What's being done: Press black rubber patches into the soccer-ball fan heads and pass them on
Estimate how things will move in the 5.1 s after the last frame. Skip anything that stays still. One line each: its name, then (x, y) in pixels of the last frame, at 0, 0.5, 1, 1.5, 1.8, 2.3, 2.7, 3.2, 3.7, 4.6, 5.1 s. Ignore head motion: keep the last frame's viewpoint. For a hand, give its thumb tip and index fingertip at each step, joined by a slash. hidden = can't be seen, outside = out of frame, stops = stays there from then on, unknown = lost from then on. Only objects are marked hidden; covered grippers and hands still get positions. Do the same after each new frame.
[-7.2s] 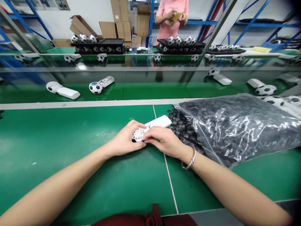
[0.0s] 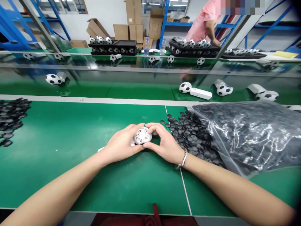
white soccer-ball handheld fan: (140, 137) (139, 137) (137, 137) (138, 139) (138, 138) (139, 137) (137, 136) (140, 135) (141, 134) (144, 134) (146, 134)
left hand: (145, 145)/(145, 125) (137, 144)/(142, 125) (132, 139)/(149, 129) (137, 146)/(151, 131) (151, 152)/(150, 130) (149, 148)/(150, 131) (150, 153)/(151, 132) (144, 155)/(151, 132) (151, 154)/(153, 137) (151, 158)/(149, 136) (140, 152)/(151, 136)
right hand: (145, 144)/(148, 135) (161, 136)/(162, 135) (163, 143)/(163, 144) (155, 150)/(151, 150) (152, 148)/(153, 148) (149, 146)/(151, 136) (161, 122)/(161, 120) (159, 138)/(155, 139) (152, 149)/(153, 150) (166, 127)/(166, 128) (162, 130)/(161, 129)

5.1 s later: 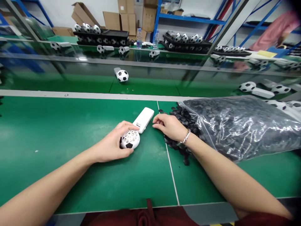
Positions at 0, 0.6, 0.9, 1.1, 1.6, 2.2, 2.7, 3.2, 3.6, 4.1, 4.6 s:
white soccer-ball handheld fan: (136, 129) (139, 131) (139, 131) (139, 130) (137, 129) (116, 77) (137, 78) stops
white soccer-ball handheld fan: hidden (4, 72) (4, 72) (4, 72) (4, 72) (4, 72) (25, 68) (48, 67) (115, 122) (138, 137) (137, 132)
left hand: (130, 148)/(141, 131) (134, 148)/(138, 135) (133, 147)/(138, 136) (136, 146)/(138, 136) (133, 142)/(136, 133) (121, 89)/(114, 79) (61, 82)/(52, 80) (58, 81)/(51, 80) (101, 140)/(104, 123) (148, 142)/(150, 137) (144, 138)/(143, 133)
right hand: (153, 126)/(152, 124) (143, 138)/(138, 138) (139, 142)/(138, 142) (138, 143)/(139, 144) (136, 143)/(142, 137) (148, 131)/(146, 131) unknown

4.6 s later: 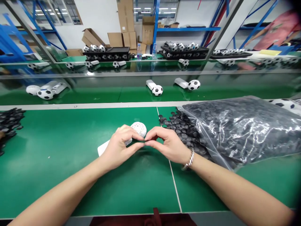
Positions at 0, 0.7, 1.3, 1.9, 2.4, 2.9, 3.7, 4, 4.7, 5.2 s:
white soccer-ball handheld fan: (131, 135) (129, 132) (130, 134) (129, 133) (131, 137) (132, 138) (138, 139) (137, 137) (131, 135) (128, 133)
black pentagon rubber patch: (144, 142) (144, 151) (144, 151) (144, 151) (143, 147) (142, 144) (143, 146) (140, 145) (133, 143) (130, 142)
left hand: (143, 143)/(142, 137) (132, 138)/(133, 123) (132, 142)/(136, 126) (132, 139)/(135, 124) (133, 143)/(138, 128) (137, 146)/(140, 129) (140, 146)/(142, 130) (135, 144)/(141, 129) (127, 139)/(142, 129) (141, 149)/(140, 128)
right hand: (147, 142)/(147, 141) (146, 146)/(145, 145) (150, 144)/(145, 146) (147, 149)/(147, 149) (145, 152)/(141, 151) (144, 144)/(142, 146) (156, 123)/(156, 121) (161, 123)/(161, 126) (154, 125)/(155, 125) (142, 144)/(144, 143)

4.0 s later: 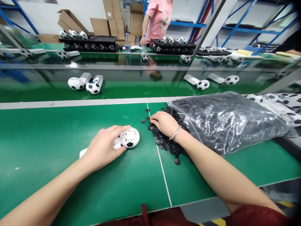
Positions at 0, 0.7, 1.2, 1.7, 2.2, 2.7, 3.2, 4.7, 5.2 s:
white soccer-ball handheld fan: (124, 139) (118, 137) (114, 136) (118, 136) (120, 133) (118, 133) (120, 133) (116, 129) (116, 107)
black pentagon rubber patch: (130, 144) (122, 143) (119, 142) hidden hidden hidden hidden hidden hidden
left hand: (124, 144)/(131, 128) (115, 139)/(131, 128) (131, 149)/(129, 127) (131, 148)/(131, 128) (130, 151)/(134, 132) (131, 150)/(135, 136) (127, 148)/(134, 137) (123, 140)/(124, 128) (121, 119)/(121, 109)
right hand: (152, 120)/(151, 123) (144, 122)/(145, 122) (131, 144)/(134, 143) (137, 126)/(139, 123) (148, 118)/(146, 119) (132, 148)/(134, 147) (129, 145)/(135, 142) (123, 139)/(125, 138) (130, 112)/(131, 106)

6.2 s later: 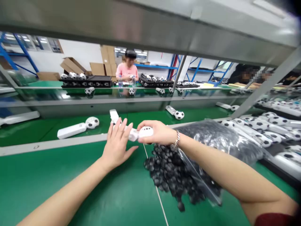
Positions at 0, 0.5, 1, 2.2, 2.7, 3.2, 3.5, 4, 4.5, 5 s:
white soccer-ball handheld fan: (140, 133) (115, 181) (125, 185) (119, 189) (123, 184) (122, 184) (120, 185) (121, 184) (121, 185) (119, 186)
left hand: (131, 144)/(131, 125) (126, 179)/(112, 158) (135, 183)/(127, 159) (131, 184)/(127, 159) (124, 185)/(127, 159) (115, 186)/(131, 163) (113, 185)/(133, 166) (124, 192)/(134, 166) (125, 192)/(134, 166) (137, 191)/(133, 165)
right hand: (138, 141)/(137, 133) (147, 160)/(146, 159) (149, 164)/(148, 161) (134, 181)/(137, 179) (143, 165)/(145, 165) (146, 163)/(146, 164) (146, 166)/(143, 166) (142, 175)/(137, 172) (142, 174)/(140, 168) (135, 186)/(133, 186)

